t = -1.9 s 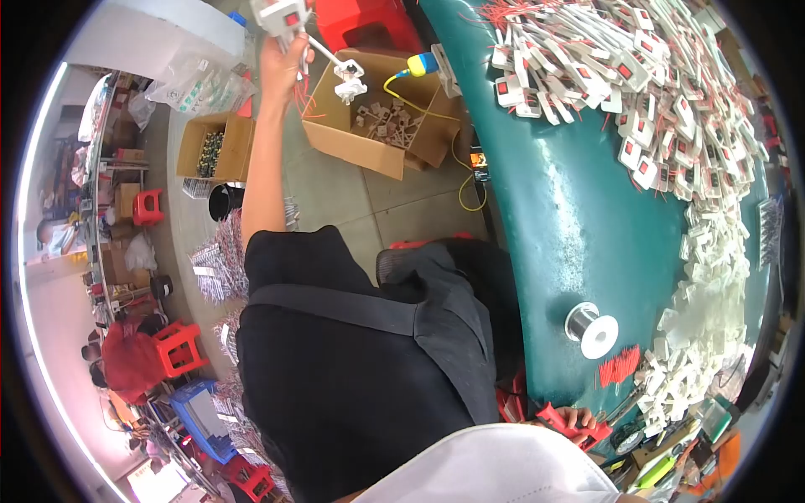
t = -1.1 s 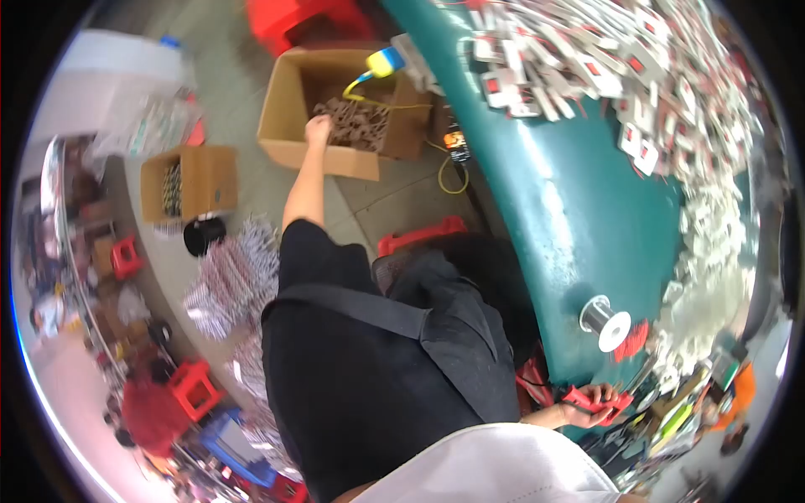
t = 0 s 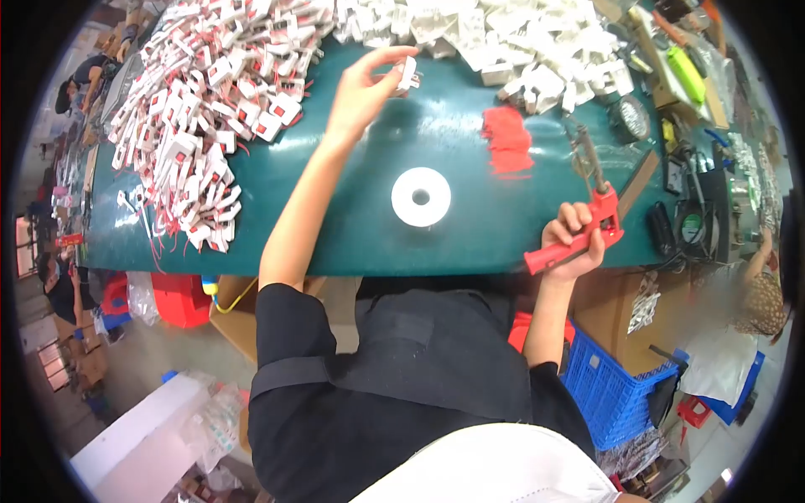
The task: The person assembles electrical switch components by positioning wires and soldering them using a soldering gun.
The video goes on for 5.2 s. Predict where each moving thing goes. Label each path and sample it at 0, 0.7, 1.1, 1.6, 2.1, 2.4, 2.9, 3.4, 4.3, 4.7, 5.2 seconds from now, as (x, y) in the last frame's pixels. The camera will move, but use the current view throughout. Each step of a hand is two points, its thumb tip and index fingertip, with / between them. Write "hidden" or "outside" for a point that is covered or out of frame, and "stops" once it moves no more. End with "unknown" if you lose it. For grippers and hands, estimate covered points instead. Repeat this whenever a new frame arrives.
red soldering gun: (604, 216) (600, 215) (603, 220) (603, 219) (603, 215) (603, 215) (602, 214) (603, 214) (510, 252) (507, 273) (494, 266)
white plastic plug base: (406, 75) (408, 197) (417, 201) stops
white switch housing with stem and red wires: hidden hidden hidden hidden hidden hidden hidden (175, 155) (451, 261) (448, 270) (430, 302)
left hand: (407, 69)/(415, 61) (402, 201)/(413, 166) (295, 448)/(307, 456) (247, 473)/(257, 480) (261, 490)/(274, 487) (294, 139)/(290, 119) (279, 145)/(271, 116) (165, 171)/(161, 163) (432, 288)/(436, 279) (432, 292)/(436, 281) (437, 281)/(438, 273)
right hand: (599, 233)/(596, 201) (597, 233)/(598, 182) (599, 230)/(593, 194) (599, 230)/(594, 193) (595, 232)/(590, 195) (596, 233)/(591, 205) (595, 232)/(589, 208) (593, 230)/(591, 197) (464, 280)/(533, 204) (456, 296)/(533, 225) (450, 278)/(508, 220)

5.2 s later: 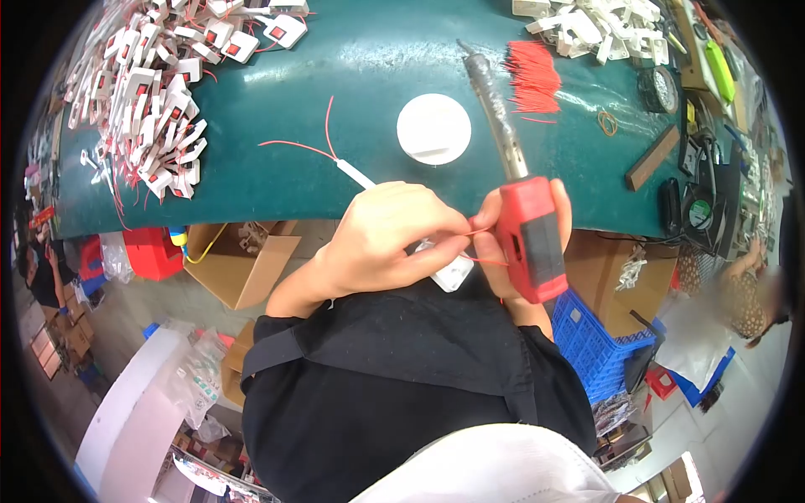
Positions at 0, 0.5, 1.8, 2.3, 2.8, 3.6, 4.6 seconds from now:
red soldering gun: (530, 229) (577, 209) (568, 234) (568, 235) (576, 230) (561, 125) (621, 201)
white switch housing with stem and red wires: (447, 265) (401, 172) (416, 194) (417, 194) (414, 193) (407, 180) (401, 140)
left hand: (454, 237)/(459, 230) (400, 129)/(393, 121) (409, 133)/(396, 133) (409, 132)/(396, 133) (409, 132)/(397, 131) (411, 130)/(398, 127) (424, 145)/(415, 145)
right hand: (471, 236)/(554, 176) (541, 236)/(603, 156) (536, 264)/(561, 184) (537, 265)/(559, 188) (543, 264)/(567, 178) (551, 165)/(552, 67) (605, 246)/(614, 143)

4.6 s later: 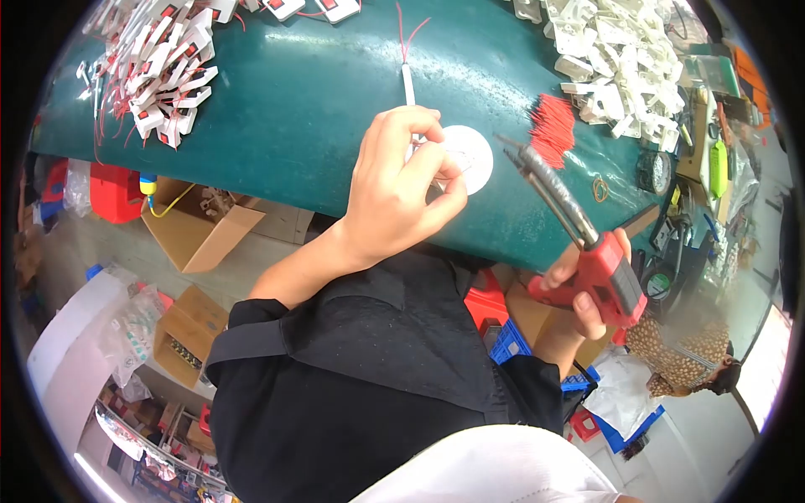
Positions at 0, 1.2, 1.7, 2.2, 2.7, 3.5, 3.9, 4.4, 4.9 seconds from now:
red soldering gun: (606, 272) (601, 274) (602, 269) (646, 303) (649, 239) (611, 247) stops
white plastic plug base: (453, 161) (453, 161) (453, 161) hidden hidden (503, 91) (481, 71) stops
white switch housing with stem and red wires: (421, 157) (435, 173) (448, 173) (460, 173) (429, 170) (523, 33) (450, 91) stops
right hand: (584, 307)/(613, 221) (577, 305)/(591, 227) (575, 303)/(587, 223) (618, 328)/(653, 262) (632, 242)/(669, 224) (596, 259)/(602, 238) (594, 258)/(602, 223) (595, 261)/(604, 229) (594, 262)/(604, 230)

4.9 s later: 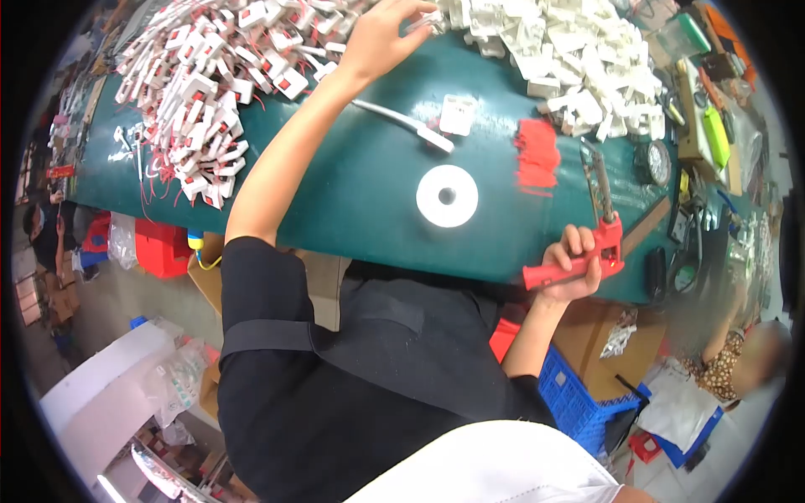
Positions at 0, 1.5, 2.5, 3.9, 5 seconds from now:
red soldering gun: (606, 244) (606, 245) (552, 259) (555, 269) (545, 285)
white plastic plug base: (431, 18) (447, 198) stops
white switch housing with stem and red wires: hidden (176, 91) (495, 248) (429, 226) (440, 236)
left hand: (427, 31)/(430, 16) (164, 116)/(162, 105) (431, 254)/(449, 242) (423, 205)/(418, 198) (425, 199)/(415, 198)
right hand: (595, 263)/(600, 231) (591, 261)/(599, 219) (499, 274)/(576, 218) (516, 279)/(579, 226) (521, 305)/(539, 244)

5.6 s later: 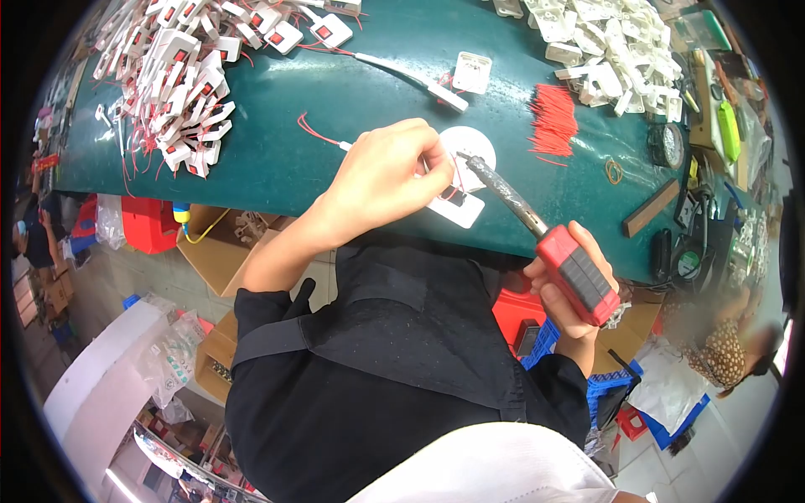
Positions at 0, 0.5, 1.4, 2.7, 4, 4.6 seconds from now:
red soldering gun: (572, 267) (573, 265) (576, 269) (593, 222) (622, 246) (607, 271)
white switch housing with stem and red wires: (458, 205) (459, 206) (457, 206) (428, 177) (442, 182) (434, 173)
left hand: (441, 169)/(430, 165) (444, 166)/(430, 166) (449, 164)/(432, 166) (419, 147)/(421, 128) (457, 176)/(451, 176) (463, 172)/(455, 179)
right hand: (548, 286)/(567, 220) (551, 285)/(567, 219) (551, 290)/(570, 221) (571, 252)/(599, 160) (594, 277)/(624, 189) (584, 290)/(597, 223)

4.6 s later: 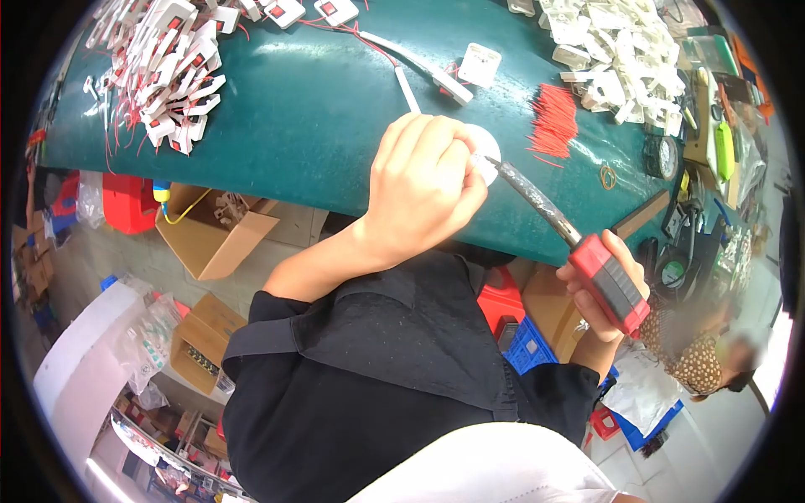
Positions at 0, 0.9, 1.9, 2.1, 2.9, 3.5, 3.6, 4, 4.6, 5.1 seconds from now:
red soldering gun: (604, 277) (609, 274) (622, 268) (635, 253) (606, 229) (608, 232) (609, 234) (608, 231) stops
white plastic plug base: (481, 163) (482, 160) hidden hidden (463, 175) (495, 65) stops
white switch housing with stem and red wires: (434, 163) (433, 168) (433, 170) (437, 170) (424, 173) (476, 39) stops
white plastic plug base: hidden hidden hidden hidden hidden outside outside (503, 16) (470, 145) (453, 142)
left hand: (464, 165)/(458, 172) (470, 171)/(462, 173) (470, 171)/(465, 174) (470, 171)/(465, 173) (397, 121)/(416, 109) outside outside (503, 10)/(502, 1) (480, 159)/(478, 121) (452, 126)/(435, 122)
right hand: (579, 294)/(598, 229) (584, 295)/(599, 230) (587, 294)/(606, 224) (615, 276)/(635, 202) (596, 244)/(611, 192) (600, 248)/(616, 197) (599, 249)/(618, 198) (597, 247)/(614, 195) stops

